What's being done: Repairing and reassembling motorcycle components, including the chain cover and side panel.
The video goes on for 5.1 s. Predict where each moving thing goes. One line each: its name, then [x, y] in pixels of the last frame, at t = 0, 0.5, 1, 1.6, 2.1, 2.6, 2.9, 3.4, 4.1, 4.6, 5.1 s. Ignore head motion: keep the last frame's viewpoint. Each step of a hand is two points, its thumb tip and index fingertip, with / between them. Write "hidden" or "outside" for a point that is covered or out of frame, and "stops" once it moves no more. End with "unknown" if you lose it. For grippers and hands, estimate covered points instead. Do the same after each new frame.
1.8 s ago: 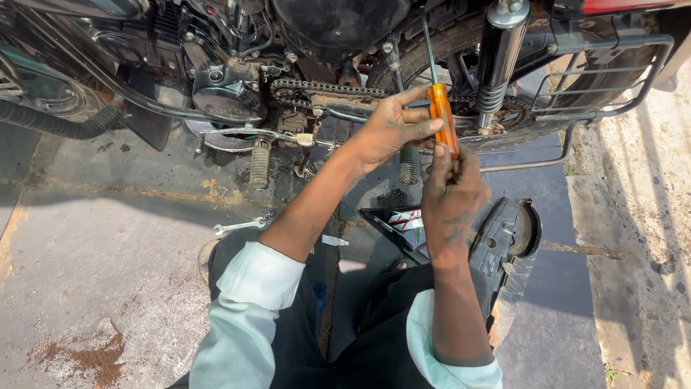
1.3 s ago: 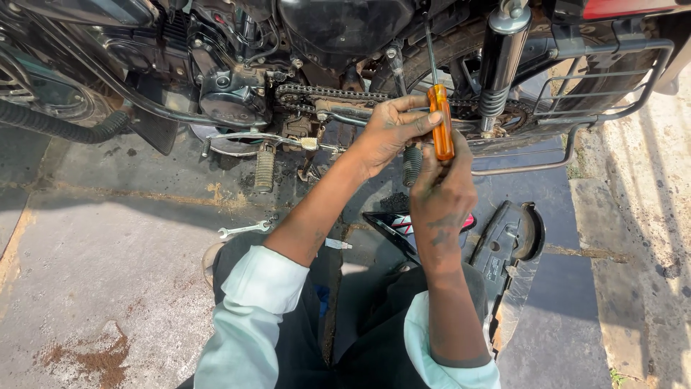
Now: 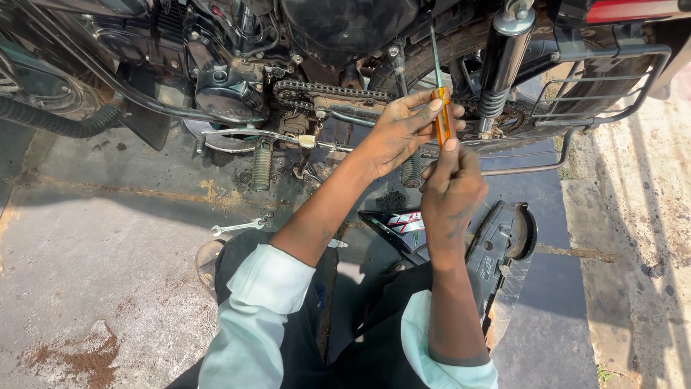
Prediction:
orange-handled screwdriver: [441, 93] [439, 99] [445, 94] [432, 98] [433, 92] [432, 99] [437, 102] [430, 102] [432, 99] [325, 108] [314, 103]
left hand: [437, 104]/[452, 96] [442, 101]/[437, 101] [441, 109]/[456, 105] [434, 102]/[441, 112] [442, 99]/[442, 116] [427, 112]/[459, 106] [430, 112]/[453, 119] [428, 109]/[442, 121] [434, 99]/[427, 95] [301, 31]/[278, 5] [289, 23]/[280, 0]
right hand: [452, 142]/[437, 152] [452, 149]/[430, 159] [460, 144]/[435, 156] [451, 136]/[427, 154] [443, 131]/[422, 168] [437, 137]/[423, 151] [462, 134]/[432, 169] [426, 134]/[431, 155] [428, 139]/[408, 170] [331, 168]/[344, 142] [319, 172]/[320, 152]

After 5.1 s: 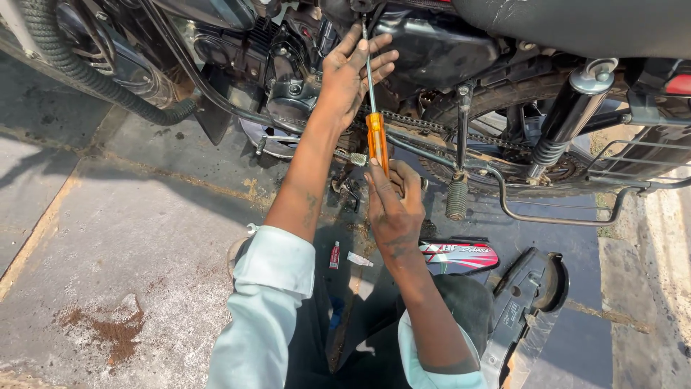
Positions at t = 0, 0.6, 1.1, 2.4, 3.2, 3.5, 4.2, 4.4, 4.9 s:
orange-handled screwdriver: [374, 115] [375, 112] [356, 97] [355, 96] [359, 100] [361, 101] stops
left hand: [363, 42]/[357, 22] [366, 39]/[373, 25] [355, 53]/[366, 35] [352, 98]/[361, 101] [369, 114]/[366, 103] [366, 112]/[373, 106] [366, 105]/[373, 106] [376, 119]/[365, 107] [370, 108]/[370, 98]
right hand: [369, 177]/[375, 158] [373, 180]/[362, 159] [353, 161]/[336, 127] [353, 153]/[335, 148] [365, 147]/[337, 143] [374, 139]/[336, 139] [375, 139]/[343, 141] [375, 141]/[349, 146] [376, 135]/[348, 137]

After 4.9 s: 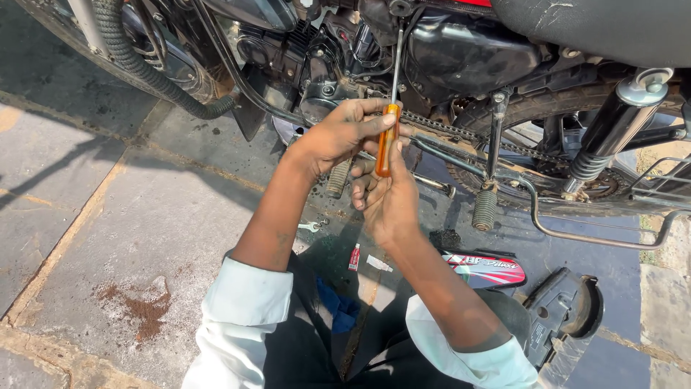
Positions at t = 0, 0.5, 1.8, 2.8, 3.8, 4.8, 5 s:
orange-handled screwdriver: [393, 106] [392, 107] [386, 99] [383, 116] [383, 116] [390, 112] [389, 113]
left hand: [398, 117]/[400, 106] [404, 119]/[397, 110] [399, 114]/[395, 102] [396, 59]/[395, 29] [394, 54]/[397, 26] [401, 119]/[398, 107] [397, 113]/[403, 109]
right hand: [403, 145]/[374, 145] [410, 150]/[377, 150] [397, 150]/[382, 148] [353, 177]/[379, 156] [348, 180]/[380, 157] [400, 159]/[375, 153] [401, 156]/[373, 156]

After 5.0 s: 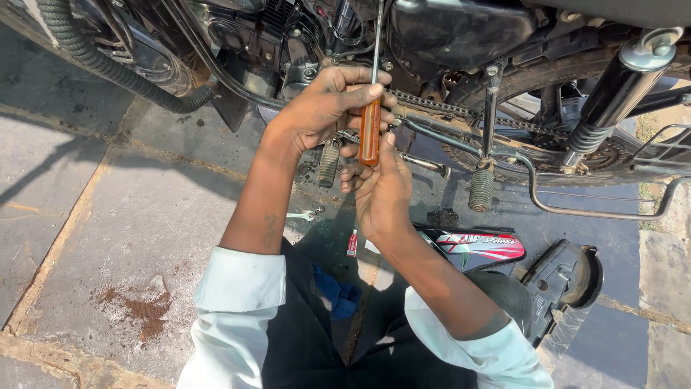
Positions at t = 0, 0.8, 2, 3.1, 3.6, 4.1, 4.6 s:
left hand: [381, 88]/[389, 83] [372, 82]/[381, 70] [375, 83]/[393, 62] [365, 91]/[401, 86] [374, 76]/[402, 84] [386, 74]/[405, 91] [373, 91]/[405, 82]
right hand: [390, 135]/[360, 136] [357, 139]/[355, 133] [360, 114]/[404, 89] [379, 110]/[361, 104] [366, 112]/[393, 111] [381, 107]/[368, 112] [380, 106]/[378, 112]

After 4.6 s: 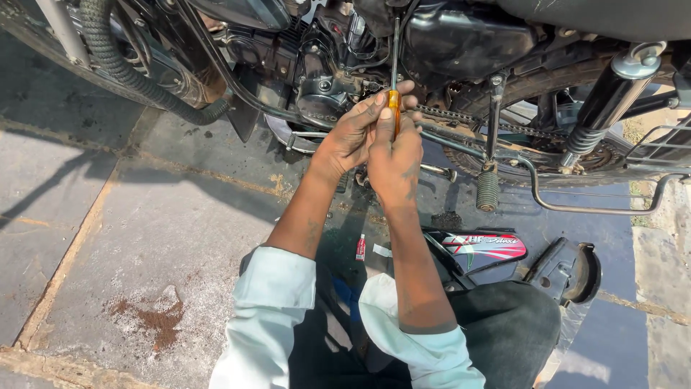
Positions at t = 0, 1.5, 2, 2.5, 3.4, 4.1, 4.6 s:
orange-handled screwdriver: [393, 92] [367, 274] stops
black side panel with red HF Deluxe decal: [473, 250] [471, 243] [478, 240] [423, 211] [382, 176] [407, 194] [405, 202]
blue cloth: [345, 296] [345, 296] [345, 296] [345, 296] [375, 269] [427, 188] [441, 198]
left hand: [380, 97]/[409, 89] [379, 241]/[381, 213] [367, 237]/[372, 207] [390, 184]/[357, 185] [354, 139]/[338, 144] [404, 158]/[394, 148] [378, 154]/[368, 138]
right hand: [387, 111]/[384, 117] [476, 275]/[480, 281] [500, 257]/[487, 256] [451, 259]/[439, 245] [381, 262]/[377, 261] [415, 194]/[421, 181] [423, 201]/[437, 189]

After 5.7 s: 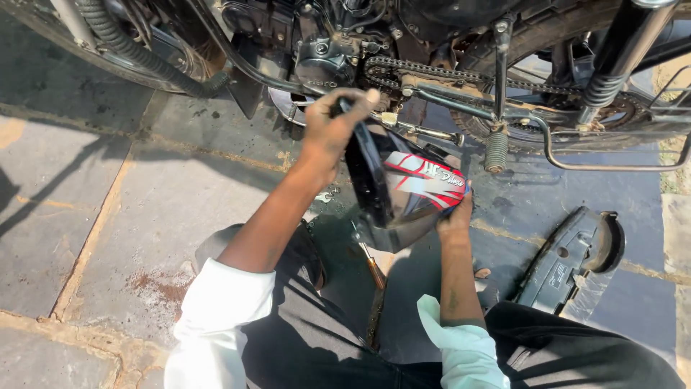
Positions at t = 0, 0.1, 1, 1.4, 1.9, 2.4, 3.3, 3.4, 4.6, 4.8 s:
black side panel with red HF Deluxe decal: [408, 180] [404, 177] [360, 153] [341, 143] [373, 159] [386, 137] [364, 166] [362, 153] [363, 226] [368, 222]
blue cloth: [468, 189] [456, 188] [400, 171] [398, 187] [432, 196] [468, 198] [420, 189] [410, 193] [384, 212] [399, 180]
left hand: [375, 101]/[366, 94] [387, 113]/[377, 95] [359, 64]/[351, 81] [315, 69]/[311, 77] [329, 85]/[328, 88] [314, 71]/[308, 54] [360, 153]/[344, 128] [369, 133]/[360, 98] [383, 122]/[397, 141] [413, 127]/[407, 140]
right hand: [475, 181]/[455, 171] [459, 181]/[439, 173] [406, 190]/[406, 175] [406, 205]/[402, 204] [438, 185]/[423, 172] [451, 193]/[468, 190] [410, 193]/[419, 183] [378, 205]/[398, 189] [402, 174]/[399, 169] [405, 168]/[403, 162]

